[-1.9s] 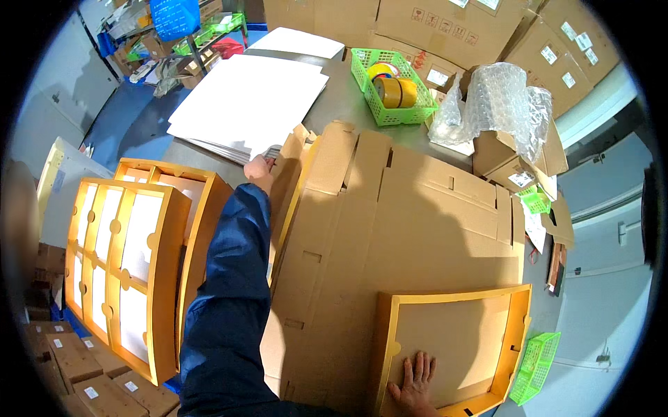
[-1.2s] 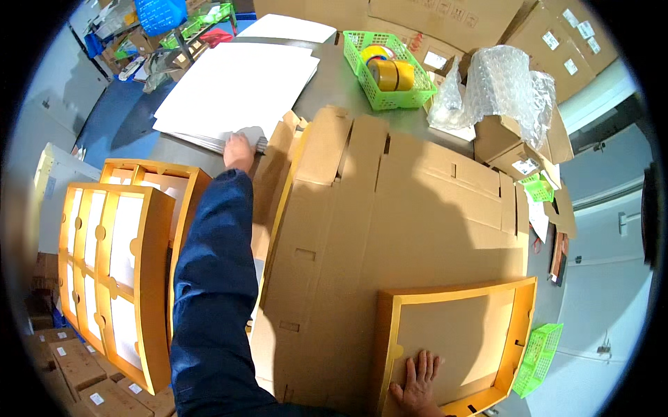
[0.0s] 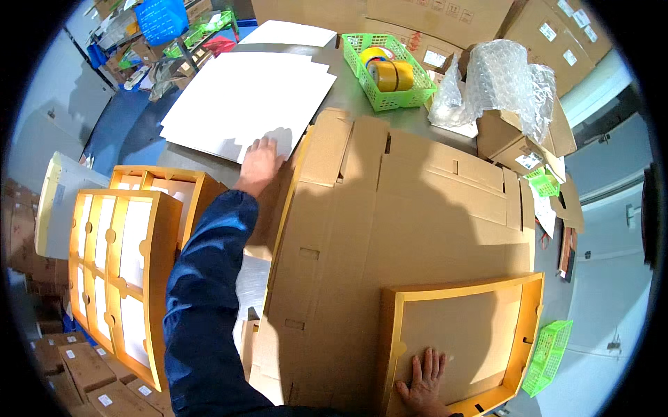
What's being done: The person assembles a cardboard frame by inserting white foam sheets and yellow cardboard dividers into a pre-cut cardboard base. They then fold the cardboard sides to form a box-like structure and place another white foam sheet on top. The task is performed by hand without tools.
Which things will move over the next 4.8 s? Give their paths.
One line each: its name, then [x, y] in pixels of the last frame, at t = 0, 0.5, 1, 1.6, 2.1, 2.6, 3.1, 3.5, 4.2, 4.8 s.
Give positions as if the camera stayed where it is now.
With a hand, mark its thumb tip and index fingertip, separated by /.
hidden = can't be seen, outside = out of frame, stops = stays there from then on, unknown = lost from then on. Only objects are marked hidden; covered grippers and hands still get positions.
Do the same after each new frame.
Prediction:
white foam sheet: [256, 109] [256, 109] [262, 57] [495, 399] [430, 330] [555, 362] hidden hidden [594, 313] [499, 369]
left hand: [281, 156]/[271, 143] [283, 150]/[277, 148] [214, 73]/[219, 60] outside [321, 310]/[292, 287] outside unknown
right hand: [398, 382]/[416, 356] [394, 385]/[413, 360] [391, 372]/[408, 346] [533, 368]/[524, 353] [493, 336]/[491, 322] [579, 346]/[598, 316] unknown

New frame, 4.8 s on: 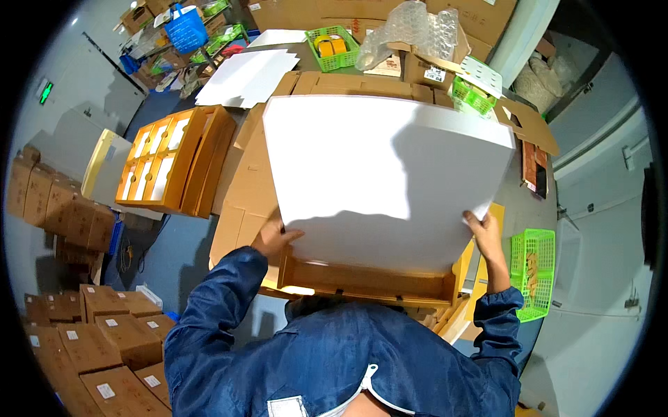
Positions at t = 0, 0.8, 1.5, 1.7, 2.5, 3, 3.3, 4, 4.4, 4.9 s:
yellow cardboard tray: [371, 279] [371, 279] [371, 279] [371, 279] [371, 279] [371, 279] [371, 279] [394, 224] [369, 188] [354, 200]
white foam sheet: [384, 182] [409, 195] [403, 208] [402, 214] [399, 216] [403, 211] [406, 217] [372, 215] stops
long yellow cardboard divider: [494, 224] [494, 224] [494, 224] [494, 224] [494, 224] [494, 224] [494, 224] [494, 224] [494, 264] [495, 247]
left hand: [302, 232]/[299, 220] [319, 136]/[318, 135] [321, 151]/[321, 153] [326, 155]/[325, 158] [335, 157]/[340, 150] [364, 194]/[361, 171] [363, 194]/[360, 172] [343, 152]/[344, 140] [294, 156]/[285, 156] [312, 269]/[309, 266]
right hand: [467, 213]/[465, 213] [466, 195]/[482, 184] [455, 163]/[460, 163] [461, 173]/[466, 172] [462, 185]/[467, 185] [427, 207]/[442, 184] [414, 213]/[427, 193] [449, 255]/[455, 244] [479, 301]/[491, 300] [463, 284]/[486, 273]

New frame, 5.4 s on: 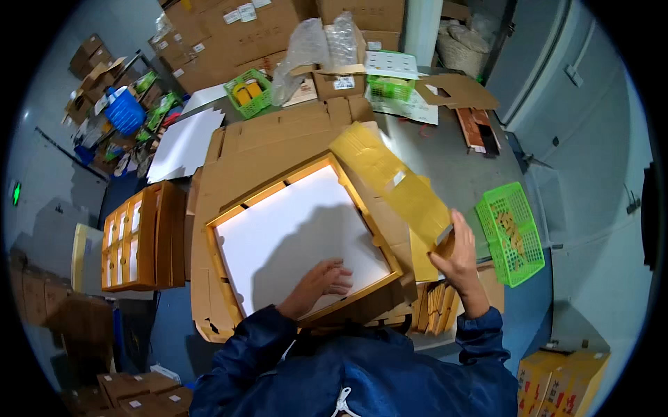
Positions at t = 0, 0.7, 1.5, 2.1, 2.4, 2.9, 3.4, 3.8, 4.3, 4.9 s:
long yellow cardboard divider: [395, 186] [333, 268] [340, 281] [337, 283] [322, 285] [304, 274] [269, 263] [267, 265] [271, 260] [284, 254]
left hand: [334, 268]/[346, 267] [330, 270]/[335, 260] [323, 278]/[330, 269] [309, 266]/[320, 252] [280, 255]/[292, 246] [242, 255]/[255, 233] [273, 259]/[285, 245] [252, 261]/[265, 252] [259, 249]/[273, 241] [284, 287]/[282, 276]
right hand: [436, 253]/[457, 214] [347, 288]/[354, 250] [342, 294]/[346, 273] [350, 299]/[346, 268] [345, 311]/[347, 287] [347, 295]/[351, 278] [346, 308]/[347, 260] [338, 305]/[342, 282] [337, 298]/[347, 283] [378, 265]/[382, 256]

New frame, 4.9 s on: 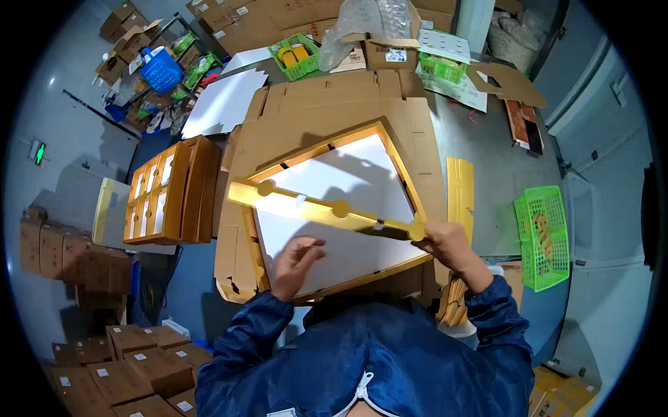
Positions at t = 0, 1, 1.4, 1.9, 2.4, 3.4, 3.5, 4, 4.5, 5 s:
yellow cardboard tray: [334, 212] [334, 212] [334, 212] [336, 217] [306, 223] [315, 220] [315, 216] [325, 204] [317, 216] [312, 208]
long yellow cardboard divider: [336, 214] [369, 236] [334, 208] [324, 213] [295, 217] [307, 222] [308, 220] [321, 203] stops
short yellow cardboard divider: [460, 200] [460, 200] [460, 200] [460, 200] [460, 200] [460, 200] [460, 200] [459, 203] [459, 214] [461, 205]
left hand: [317, 253]/[316, 241] [313, 263]/[311, 261] [276, 253]/[254, 242] [276, 253]/[266, 250] [279, 219]/[271, 202] [373, 221]/[374, 217] [374, 217]/[376, 212] [323, 180]/[317, 159] [225, 213]/[216, 205] [246, 244]/[245, 243]
right hand: [415, 243]/[421, 234] [324, 264]/[319, 256] [286, 234]/[289, 228] [280, 236]/[281, 233] [357, 205]/[360, 179] [386, 241]/[392, 228] [386, 233]/[393, 223] [444, 199]/[450, 188] [447, 242]/[465, 231] [457, 243]/[475, 226]

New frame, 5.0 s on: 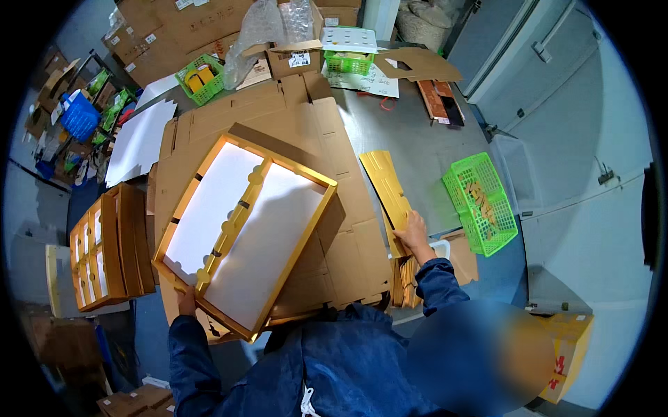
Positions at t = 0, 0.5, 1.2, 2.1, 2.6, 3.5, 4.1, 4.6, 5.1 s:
yellow cardboard tray: [242, 231] [261, 226] stops
short yellow cardboard divider: [388, 194] [393, 163] [344, 239] [357, 234] [353, 234] [354, 229] [360, 212] [360, 207] [340, 247]
left hand: [188, 285]/[187, 283] [261, 315]/[268, 316] [337, 267]/[342, 268] [357, 260]/[354, 230] [363, 281]/[369, 268] [337, 270]/[343, 261] [334, 270]/[340, 261] [321, 253]/[327, 243] [320, 252]/[331, 245]
right hand: [393, 232]/[408, 210] [402, 213]/[417, 189] [358, 259]/[358, 238] [368, 252]/[366, 247] [373, 222]/[385, 202] [342, 227]/[357, 196] [352, 217]/[369, 190] [355, 220]/[372, 187] [333, 267]/[344, 229]

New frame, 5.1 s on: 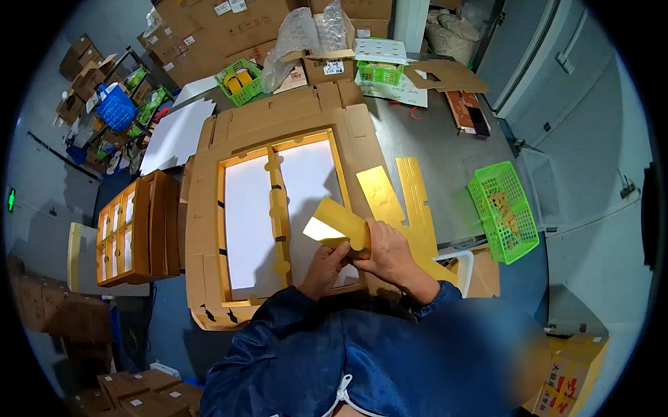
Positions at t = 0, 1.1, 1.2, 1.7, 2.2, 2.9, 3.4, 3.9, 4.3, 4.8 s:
yellow cardboard tray: [287, 219] [287, 219] [287, 219] [287, 219] [287, 219] [287, 219] [287, 220] [282, 221] [266, 211] [266, 211]
short yellow cardboard divider: [363, 238] [315, 232] [312, 233] [291, 227] [310, 251] [319, 235] [295, 192] [280, 189] [270, 190] [269, 188]
left hand: [345, 243]/[356, 237] [259, 213]/[267, 204] [252, 211]/[259, 202] [316, 243]/[322, 231] [264, 270]/[254, 237] [268, 265]/[264, 263] [239, 230]/[222, 221] [237, 228]/[226, 222] [263, 198]/[264, 189] [279, 200]/[270, 198]
right hand: [356, 257]/[368, 221] [373, 271]/[379, 233] [374, 270]/[380, 242] [355, 275]/[365, 256] [396, 245]/[405, 238] [284, 259]/[280, 253] [251, 205]/[257, 201] [241, 205]/[245, 193] [282, 198]/[287, 184] [280, 193]/[285, 189]

